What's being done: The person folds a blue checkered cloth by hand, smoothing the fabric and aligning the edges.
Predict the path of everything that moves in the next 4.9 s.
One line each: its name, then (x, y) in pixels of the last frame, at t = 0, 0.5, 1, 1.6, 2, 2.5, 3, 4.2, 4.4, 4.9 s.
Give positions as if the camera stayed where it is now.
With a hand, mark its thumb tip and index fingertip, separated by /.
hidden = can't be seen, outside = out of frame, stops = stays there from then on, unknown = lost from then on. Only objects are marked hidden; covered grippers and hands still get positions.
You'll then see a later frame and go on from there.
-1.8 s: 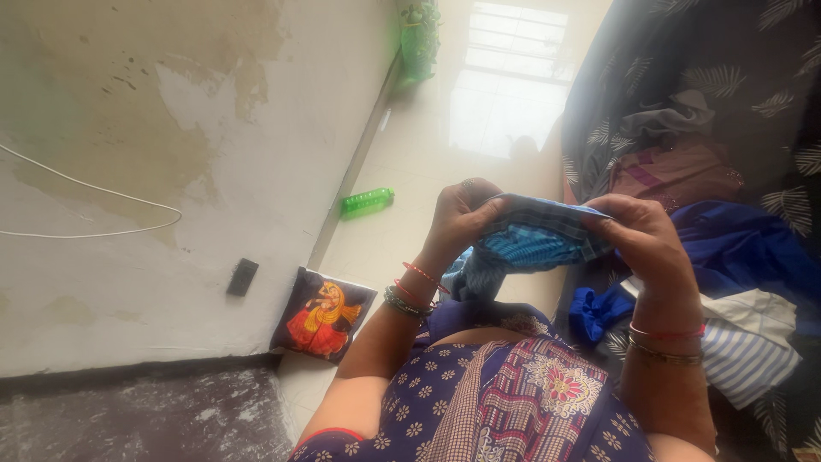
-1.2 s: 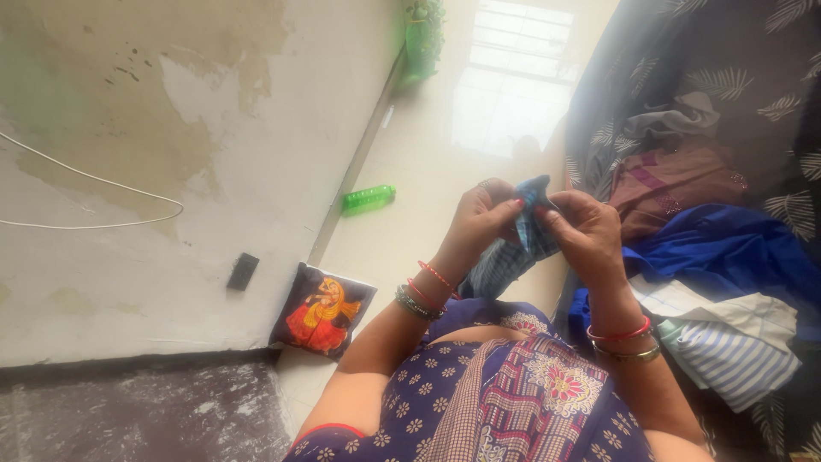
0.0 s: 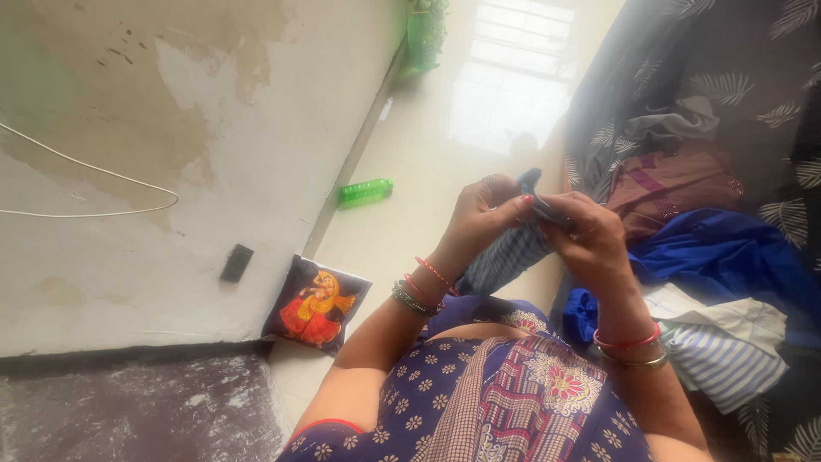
blue checkered shirt: (516, 241) (538, 244) (541, 241) (541, 225) (561, 211) (571, 215) (548, 249) (552, 213) (570, 194) (567, 182)
left hand: (526, 199)/(526, 198) (550, 231)/(556, 204) (543, 221)/(552, 211) (535, 215)/(542, 198) (543, 245)/(553, 221) (544, 253)/(554, 232) (544, 253)/(551, 243) (535, 219)/(537, 194) (528, 220)/(525, 206) (518, 188)/(526, 190)
right hand: (540, 225)/(534, 197) (587, 220)/(568, 201) (590, 208)/(582, 183) (562, 214)/(557, 198) (596, 192)/(591, 177) (612, 185)/(614, 162) (572, 201)/(596, 150) (584, 179)/(578, 155) (623, 160)/(621, 143) (640, 153)/(652, 124)

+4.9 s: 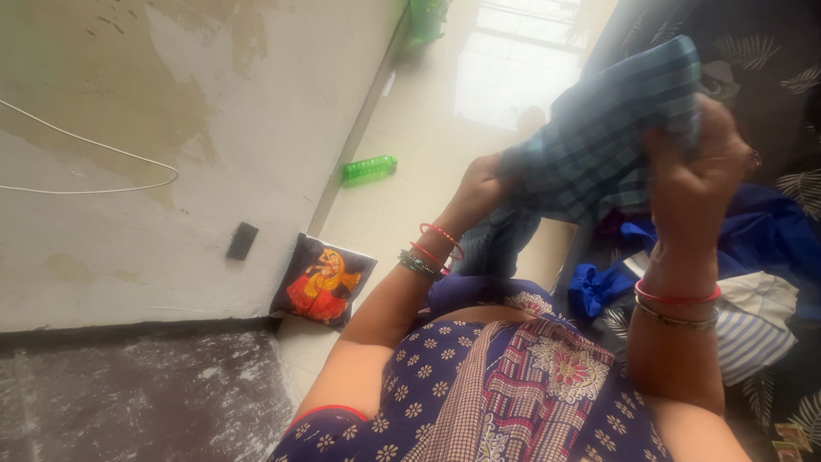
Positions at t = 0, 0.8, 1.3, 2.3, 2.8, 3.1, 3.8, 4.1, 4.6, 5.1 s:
blue checkered shirt: (575, 160) (542, 169) (559, 153) (529, 172) (571, 153) (600, 148) (626, 159) (624, 161) (602, 153) (538, 186)
left hand: (524, 167)/(532, 169) (535, 170)/(546, 154) (523, 210)/(518, 192) (513, 150)/(523, 128) (518, 163)/(525, 142) (514, 188)/(505, 146) (490, 147)/(499, 154) (489, 194)/(486, 184) (486, 131)/(503, 130) (532, 142)/(532, 141)
right hand: (654, 127)/(668, 95) (560, 174)/(554, 153) (600, 149)/(596, 149) (537, 197)/(560, 143) (593, 139)/(598, 144) (681, 120)/(684, 99) (768, 85)/(763, 59) (770, 101)/(765, 77) (687, 140)/(750, 126) (561, 203)/(576, 162)

